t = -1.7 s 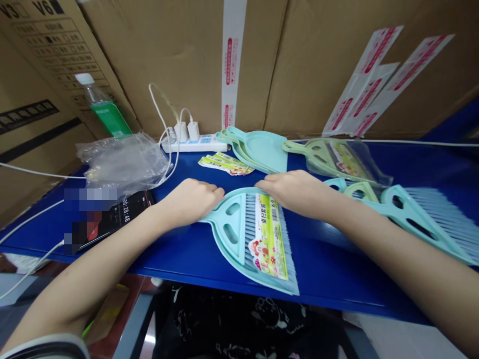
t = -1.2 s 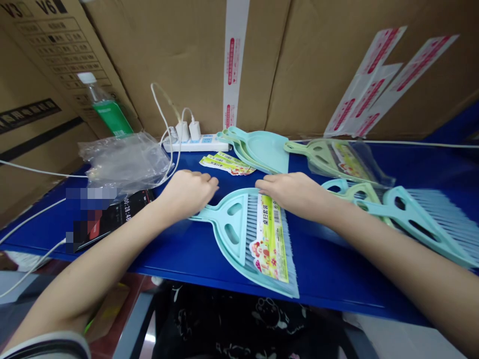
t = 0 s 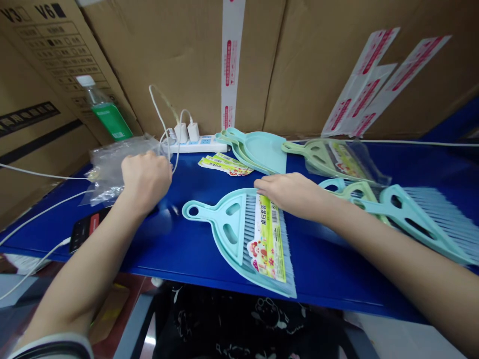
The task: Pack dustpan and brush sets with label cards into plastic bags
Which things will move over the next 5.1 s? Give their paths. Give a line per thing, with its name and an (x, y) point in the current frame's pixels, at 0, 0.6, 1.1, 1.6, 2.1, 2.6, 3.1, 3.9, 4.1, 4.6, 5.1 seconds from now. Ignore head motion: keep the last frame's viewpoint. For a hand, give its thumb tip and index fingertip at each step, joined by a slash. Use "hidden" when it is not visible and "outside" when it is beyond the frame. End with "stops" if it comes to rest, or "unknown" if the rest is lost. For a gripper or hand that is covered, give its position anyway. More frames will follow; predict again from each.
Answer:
light blue dustpan and brush set: (245, 233) (245, 233) (252, 229) (269, 217) (275, 207) (275, 210) (276, 213) (268, 217) (267, 215) stops
yellow-green label card: (267, 239) (268, 240) (277, 234) (300, 227) (304, 213) (303, 218) (304, 221) (295, 224) (294, 222) (291, 219) (290, 219)
clear plastic bag: (122, 170) (149, 180) (155, 182) (156, 184) (158, 185) (188, 189) (190, 186) (204, 184) (203, 185) (204, 189) (202, 194)
left hand: (169, 165)/(161, 178) (204, 189)/(188, 199) (211, 193)/(191, 202) (217, 189)/(198, 201) (214, 190)/(196, 208) (228, 218)/(207, 228) (212, 186)/(200, 196) (229, 214)/(229, 217) (230, 218)/(232, 224) (226, 231)/(223, 232) (220, 248)/(219, 249)
right hand: (262, 191)/(262, 197) (261, 190)/(262, 197) (273, 192)/(264, 196) (274, 173)/(273, 183) (282, 168)/(283, 176) (279, 170)/(281, 180) (278, 174)/(282, 182) (275, 175)/(276, 184) stops

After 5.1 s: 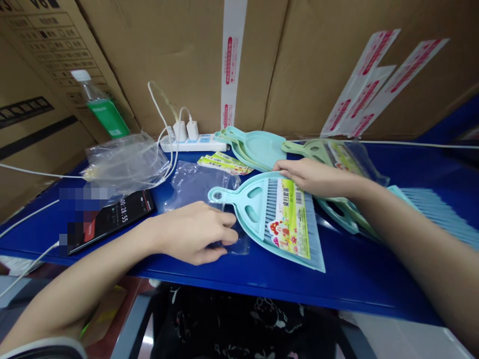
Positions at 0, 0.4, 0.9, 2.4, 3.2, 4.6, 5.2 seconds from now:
light blue dustpan and brush set: (266, 211) (266, 212) (268, 216) (260, 221) (258, 227) stops
yellow-green label card: (290, 219) (292, 221) (294, 223) (285, 228) (284, 233) (279, 232) (279, 232)
clear plastic bag: (202, 194) (202, 194) (204, 192) (217, 214) (218, 217) (215, 221) (215, 221)
left hand: (220, 249)/(218, 250) (228, 239)/(227, 246) (234, 237)/(228, 237) (210, 184)/(202, 189) (196, 188)/(197, 186) (199, 198)/(202, 194) (198, 198)/(202, 195)
right hand: (277, 174)/(278, 182) (275, 176)/(276, 182) (276, 174)/(278, 183) (270, 177)/(272, 187) (267, 179)/(268, 189) (265, 179)/(266, 190) (264, 180)/(263, 189)

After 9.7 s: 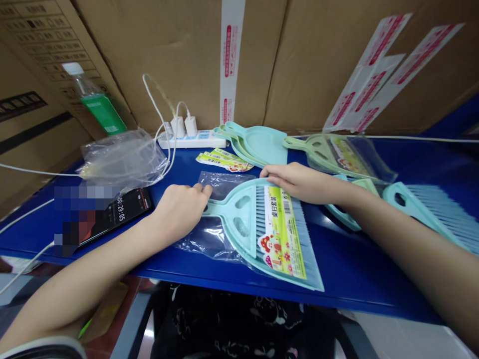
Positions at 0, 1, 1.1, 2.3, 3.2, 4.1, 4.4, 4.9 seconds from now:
light blue dustpan and brush set: (255, 225) (250, 217) (250, 218) (253, 199) (250, 189) (250, 185) (252, 183) (255, 185)
yellow-green label card: (281, 232) (273, 226) (272, 227) (276, 205) (273, 191) (273, 186) (275, 184) (279, 188)
clear plastic bag: (214, 221) (216, 213) (218, 213) (228, 207) (227, 197) (234, 197) stops
left hand: (195, 199)/(201, 194) (196, 192)/(207, 180) (197, 194)/(207, 181) (203, 190)/(209, 191) (204, 191)/(195, 194) (203, 194)/(197, 197) (204, 191)/(197, 193) (205, 189)/(195, 193)
right hand: (264, 178)/(264, 188) (266, 173)/(252, 171) (263, 174)/(250, 176) (270, 157)/(255, 163) (272, 162)/(258, 151) (271, 167)/(261, 152) (269, 171)/(258, 160) (272, 188)/(261, 176)

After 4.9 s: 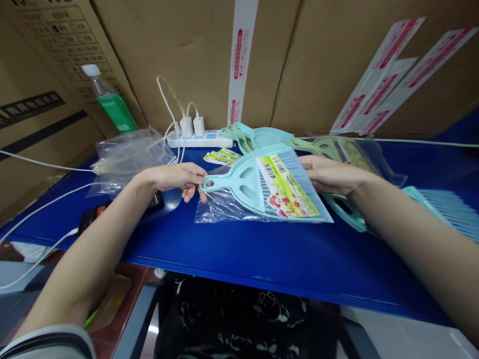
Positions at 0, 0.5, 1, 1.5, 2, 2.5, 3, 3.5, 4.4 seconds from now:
light blue dustpan and brush set: (263, 183) (255, 183) (254, 183) (249, 197) (244, 200) (239, 202) (236, 204) (235, 206) (254, 204)
yellow-green label card: (287, 186) (282, 186) (282, 186) (275, 203) (269, 205) (263, 207) (260, 212) (251, 221) (246, 220)
clear plastic bag: (244, 195) (244, 195) (251, 196) (255, 205) (262, 210) (257, 212) (254, 216) (249, 222) (260, 227)
left hand: (214, 186)/(204, 190) (212, 186)/(202, 188) (211, 187)/(201, 189) (206, 187)/(197, 192) (201, 187)/(192, 194) (199, 184)/(189, 192) (198, 182)/(187, 192) (195, 170)/(192, 171) (239, 192)/(240, 174)
right hand: (280, 186)/(268, 175) (284, 188)/(260, 163) (280, 184)/(264, 158) (285, 197)/(264, 159) (280, 189)/(268, 166) (290, 183)/(281, 173) (294, 180)/(285, 179) (288, 178)/(287, 184) (272, 182)/(259, 170)

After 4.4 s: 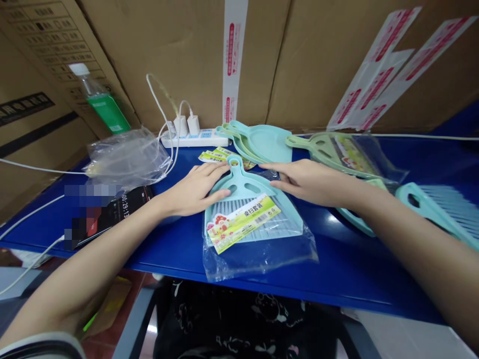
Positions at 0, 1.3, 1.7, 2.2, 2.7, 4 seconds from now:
yellow-green label card: (242, 221) (256, 217) (256, 216) (258, 227) stops
left hand: (233, 193)/(234, 174) (243, 239)/(253, 233) (242, 228)/(242, 228) (242, 229)/(240, 228) (239, 231)/(251, 230) (247, 238)/(245, 241)
right hand: (267, 182)/(254, 169) (285, 194)/(282, 195) (285, 196)/(283, 195) (285, 194)/(285, 196) (285, 195)/(285, 196) (276, 192)/(282, 197)

